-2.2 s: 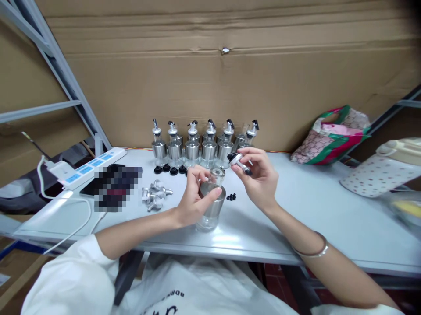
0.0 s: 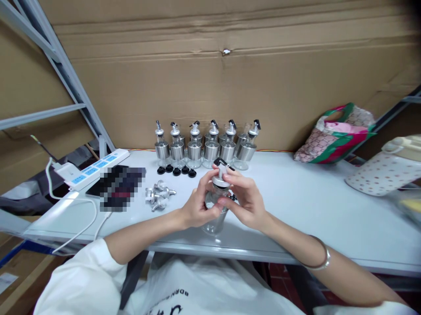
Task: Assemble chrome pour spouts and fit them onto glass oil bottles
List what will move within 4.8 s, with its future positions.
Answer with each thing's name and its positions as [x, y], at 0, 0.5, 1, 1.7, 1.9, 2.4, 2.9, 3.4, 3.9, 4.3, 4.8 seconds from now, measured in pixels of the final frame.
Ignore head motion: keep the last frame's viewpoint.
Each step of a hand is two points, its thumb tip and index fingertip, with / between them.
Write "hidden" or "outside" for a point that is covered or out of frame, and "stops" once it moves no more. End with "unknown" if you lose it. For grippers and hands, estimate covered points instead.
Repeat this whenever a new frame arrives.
glass oil bottle with steel sleeve: [215, 208] [215, 211] [216, 212] [147, 134] [151, 145] [161, 149] stops
chrome pour spout with black lever and stopper: [222, 177] [221, 180] [223, 183] [136, 100] [147, 119] [156, 127] [159, 130] stops
left hand: [224, 207]/[217, 172] [218, 204]/[217, 175] [215, 199]/[216, 179] [141, 110]/[141, 106] [150, 126]/[147, 122] [159, 135]/[155, 130] [161, 137]/[162, 140] [172, 173]/[172, 158] [186, 196]/[191, 189] [188, 189]/[191, 180] [187, 187]/[189, 186]
right hand: [220, 199]/[225, 180] [222, 199]/[222, 187] [225, 196]/[220, 194] [248, 160]/[251, 147] [244, 163]/[247, 149] [238, 169]/[236, 159] [234, 171]/[230, 162] [230, 177]/[222, 170] [228, 179]/[219, 174] stops

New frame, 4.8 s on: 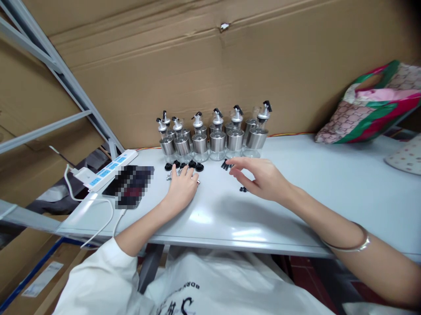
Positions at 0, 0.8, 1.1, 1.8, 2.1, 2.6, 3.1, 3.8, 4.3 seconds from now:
chrome pour spout body: [193, 179] [221, 187] [228, 190] [224, 187] stops
small black spout tip: hidden hidden hidden hidden [244, 185] [229, 177] [229, 179] stops
left hand: [195, 181]/[197, 180] [226, 190]/[219, 188] [236, 204]/[237, 193] [231, 203]/[230, 193] [231, 202]/[230, 193] [228, 202]/[230, 194] [233, 206]/[230, 198] [224, 197]/[228, 193] [225, 200]/[227, 195]
right hand: [235, 170]/[224, 166] [228, 187]/[231, 191] [231, 180]/[231, 183] [244, 191]/[239, 191] [244, 187]/[241, 191] [235, 179]/[231, 180] [228, 180]/[229, 181] [227, 182]/[236, 183] [231, 184]/[232, 185]

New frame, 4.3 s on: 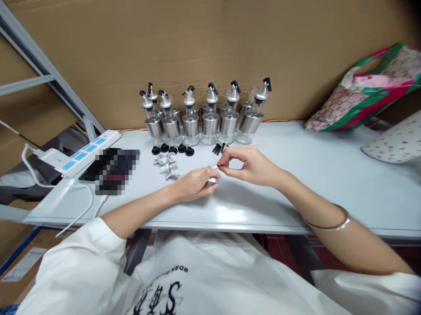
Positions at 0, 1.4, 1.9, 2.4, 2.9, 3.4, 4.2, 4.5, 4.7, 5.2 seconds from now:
chrome pour spout body: [213, 174] [209, 176] [209, 178] [207, 173] [207, 174] [209, 180] [221, 158] [220, 159] [220, 159] [222, 154]
left hand: [214, 185]/[217, 181] [210, 188]/[203, 178] [209, 189]/[202, 180] [205, 185]/[201, 174] [205, 187]/[201, 177] [210, 189]/[205, 182] [191, 156]/[193, 150] [186, 153]/[192, 151] [187, 154]/[193, 152] [188, 156]/[195, 152]
right hand: [222, 169]/[223, 170] [218, 166]/[216, 169] [214, 168]/[220, 174] [213, 165]/[221, 170] [212, 166]/[219, 170] [211, 172]/[220, 171] [224, 151]/[235, 152] [224, 151]/[234, 152] [224, 152]/[234, 152] [227, 147]/[230, 144]

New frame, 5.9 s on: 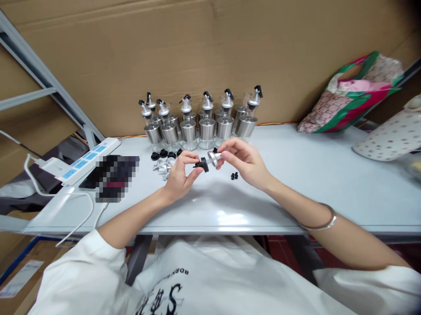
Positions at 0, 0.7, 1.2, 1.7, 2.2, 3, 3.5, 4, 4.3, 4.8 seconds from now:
chrome pour spout body: [214, 158] [209, 163] [208, 165] [208, 169] [208, 174] [213, 165] [213, 163] [210, 160] [208, 164] [207, 166]
round black stopper: [203, 164] [201, 164] [201, 165] [201, 169] [203, 173] [207, 167] [208, 166] [208, 165] [207, 169] [206, 172]
left hand: [201, 169]/[197, 163] [198, 170]/[193, 165] [198, 171]/[195, 168] [200, 172]/[199, 171] [201, 177]/[201, 175] [206, 174]/[207, 165] [206, 171]/[204, 162] [209, 170]/[205, 169] [208, 175]/[204, 173] [205, 177]/[202, 174]
right hand: [222, 154]/[220, 154] [216, 165]/[219, 169] [213, 169]/[219, 172] [212, 172]/[216, 176] [211, 175]/[218, 173] [214, 168]/[205, 165] [212, 171]/[206, 163] [213, 172]/[206, 162] [213, 176]/[207, 167] [212, 178]/[207, 171]

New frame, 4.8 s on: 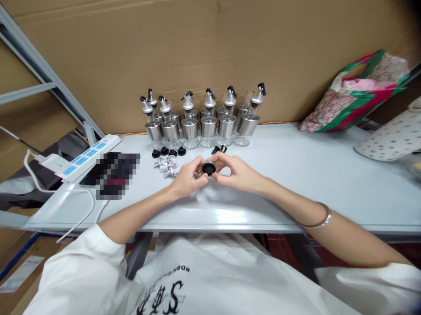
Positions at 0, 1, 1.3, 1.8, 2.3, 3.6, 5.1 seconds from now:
chrome pour spout body: [209, 164] [211, 171] [210, 172] [208, 165] [210, 164] [211, 157] [209, 168]
round black stopper: [209, 169] [211, 176] [210, 178] [210, 171] [210, 172] [207, 161] [202, 168]
left hand: [207, 175]/[203, 172] [207, 183]/[202, 179] [206, 184]/[202, 180] [207, 178]/[203, 173] [209, 179]/[206, 171] [204, 168]/[205, 158] [204, 170]/[203, 172]
right hand: [214, 176]/[208, 169] [217, 183]/[219, 176] [216, 185]/[219, 178] [216, 176]/[213, 171] [217, 178]/[217, 171] [211, 164]/[208, 155] [211, 170]/[211, 172]

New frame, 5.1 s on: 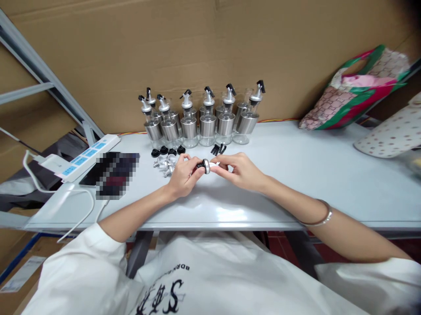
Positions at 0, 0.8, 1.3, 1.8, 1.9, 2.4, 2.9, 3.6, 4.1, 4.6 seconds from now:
round black stopper: [201, 166] [212, 167] [212, 170] [210, 169] [209, 168] [202, 168] [204, 170] [206, 172] hidden hidden
black flip lever: hidden hidden hidden [221, 150] [221, 150] [233, 155] [231, 156] [211, 155] stops
left hand: [203, 169]/[202, 171] [210, 174]/[206, 168] [211, 175]/[214, 166] [208, 173]/[213, 164] [208, 172]/[212, 165] [205, 169]/[211, 164] [211, 172]/[205, 149] [214, 175]/[206, 146] [212, 170]/[206, 149] [214, 173]/[209, 157]
right hand: [210, 168]/[210, 171] [219, 160]/[206, 157] [215, 158]/[212, 156] [225, 150]/[219, 151] [228, 150]/[223, 152] [232, 157]/[229, 161] [239, 155]/[238, 159] [214, 158]/[210, 155] [215, 160]/[212, 161] [215, 161]/[212, 163]

